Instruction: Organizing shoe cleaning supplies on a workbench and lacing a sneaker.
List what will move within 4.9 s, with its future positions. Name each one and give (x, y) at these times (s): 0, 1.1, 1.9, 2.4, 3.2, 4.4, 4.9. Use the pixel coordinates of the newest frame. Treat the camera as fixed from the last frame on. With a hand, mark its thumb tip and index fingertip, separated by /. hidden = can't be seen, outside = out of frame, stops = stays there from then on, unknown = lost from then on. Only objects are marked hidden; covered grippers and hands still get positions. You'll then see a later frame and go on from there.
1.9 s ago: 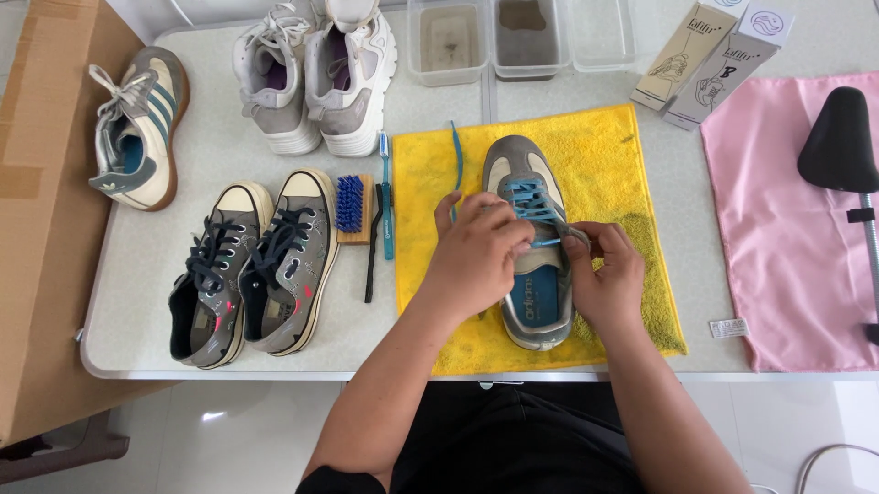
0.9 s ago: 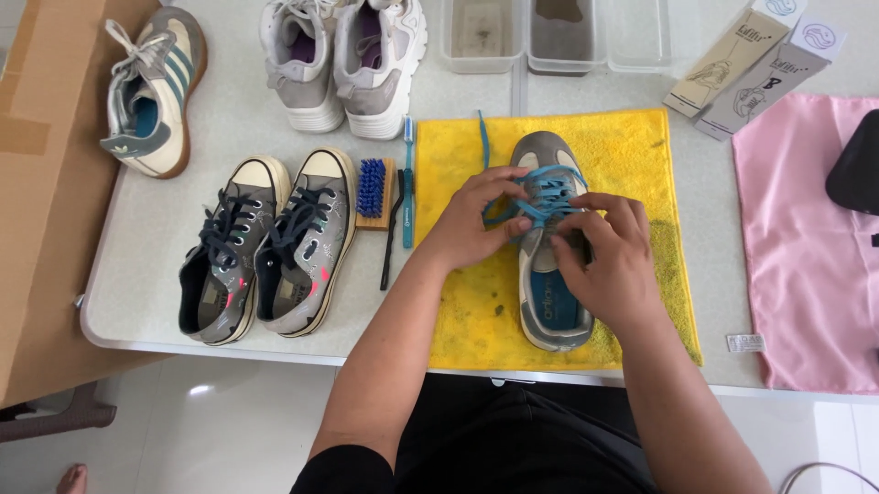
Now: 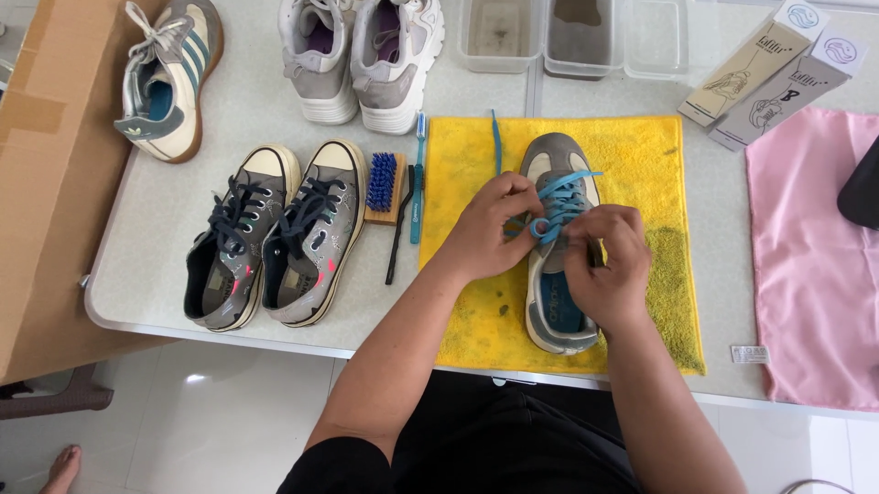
blue shoelace: (559, 204) (571, 212) (563, 189) (554, 191) (564, 196) (549, 184) (570, 192)
left hand: (542, 227)/(541, 220) (532, 214)/(526, 204) (545, 218)/(550, 217) (540, 221)/(551, 218) (554, 217)/(554, 220) (529, 199)/(536, 199) (553, 217)/(557, 214)
right hand: (582, 239)/(570, 238) (721, 233)/(737, 228) (566, 227)/(551, 217) (564, 228)/(568, 226) (574, 205)/(572, 208) (535, 227)/(542, 211) (582, 120)/(581, 117)

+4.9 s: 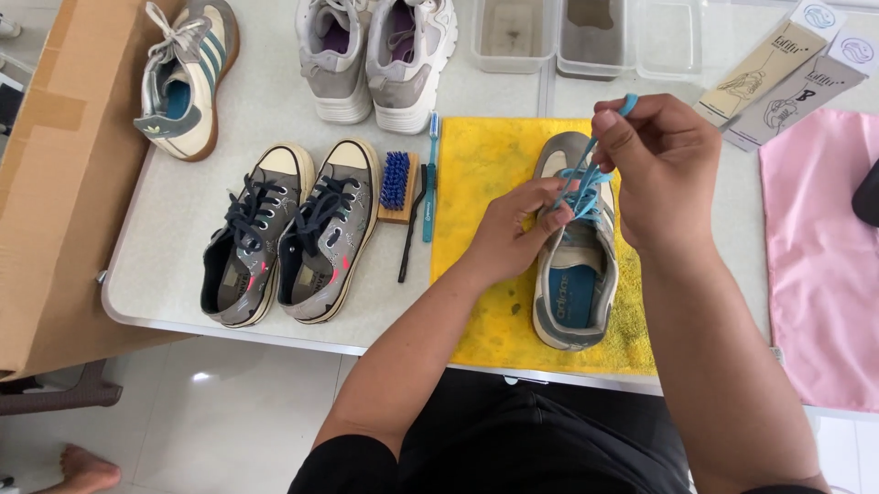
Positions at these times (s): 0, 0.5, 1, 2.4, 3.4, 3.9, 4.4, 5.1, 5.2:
blue shoelace: (585, 185) (541, 179) (568, 181) (588, 190) (583, 198) (587, 201) (611, 216) (586, 201) (584, 198)
left hand: (568, 211)/(571, 209) (513, 168)/(525, 161) (500, 164)/(486, 115) (569, 186)/(563, 197) (572, 209)/(562, 210) (530, 177)/(540, 192) (602, 220)/(597, 219) (587, 223)/(584, 213) (587, 231)/(585, 209)
right hand: (599, 113)/(598, 110) (540, 220)/(543, 208) (617, 180)/(627, 172) (615, 236)/(612, 210) (641, 196)/(643, 190) (765, 205)/(765, 204) (656, 203)/(670, 190) (587, 252)/(615, 193) (596, 249)/(614, 195)

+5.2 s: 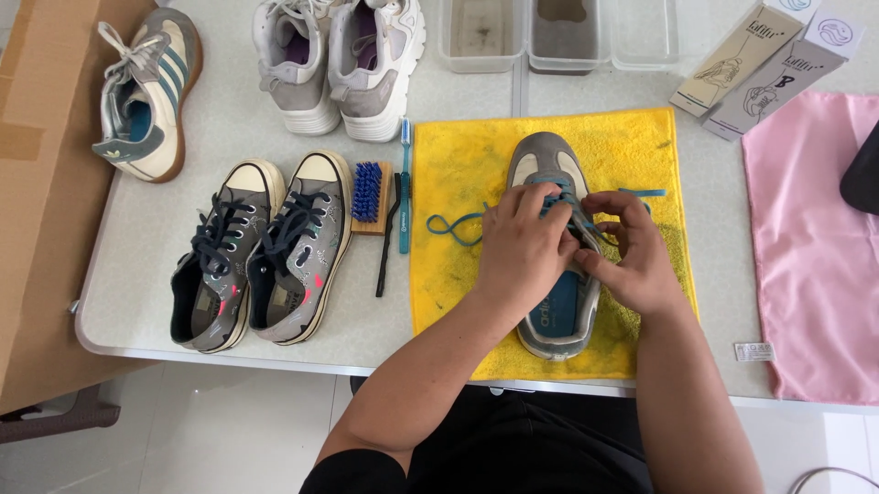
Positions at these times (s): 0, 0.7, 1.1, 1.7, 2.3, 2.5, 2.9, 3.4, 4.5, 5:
blue shoelace: (560, 203) (569, 217) (563, 207) (540, 197) (561, 205) (536, 200) (551, 198) (529, 189) (541, 201) (549, 194)
left hand: (565, 237)/(563, 214) (576, 233)/(572, 214) (568, 235)/(564, 225) (459, 167)/(464, 153) (564, 219)/(557, 222) (483, 161)/(480, 172) (534, 197)/(538, 193) (575, 231)/(574, 216) (564, 232)/(558, 231) (494, 177)/(496, 168)
right hand: (575, 256)/(592, 198) (580, 243)/(584, 206) (581, 244)/(583, 206) (588, 244)/(586, 208) (589, 244)/(588, 210) (588, 245)/(585, 211) (594, 234)/(587, 206) (586, 229)/(606, 206) (590, 225)/(588, 208) (601, 222)/(591, 210)

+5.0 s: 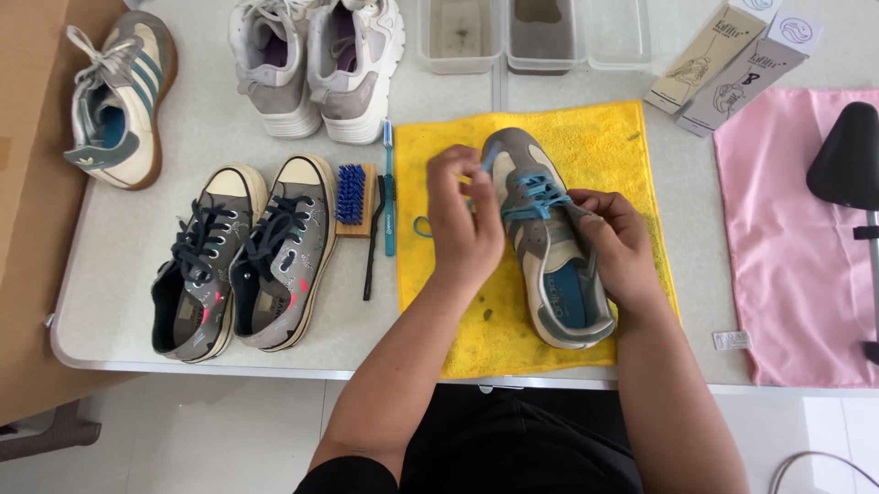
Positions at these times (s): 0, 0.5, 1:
left hand: (475, 180)/(477, 172) (505, 219)/(521, 206) (480, 171)/(485, 200)

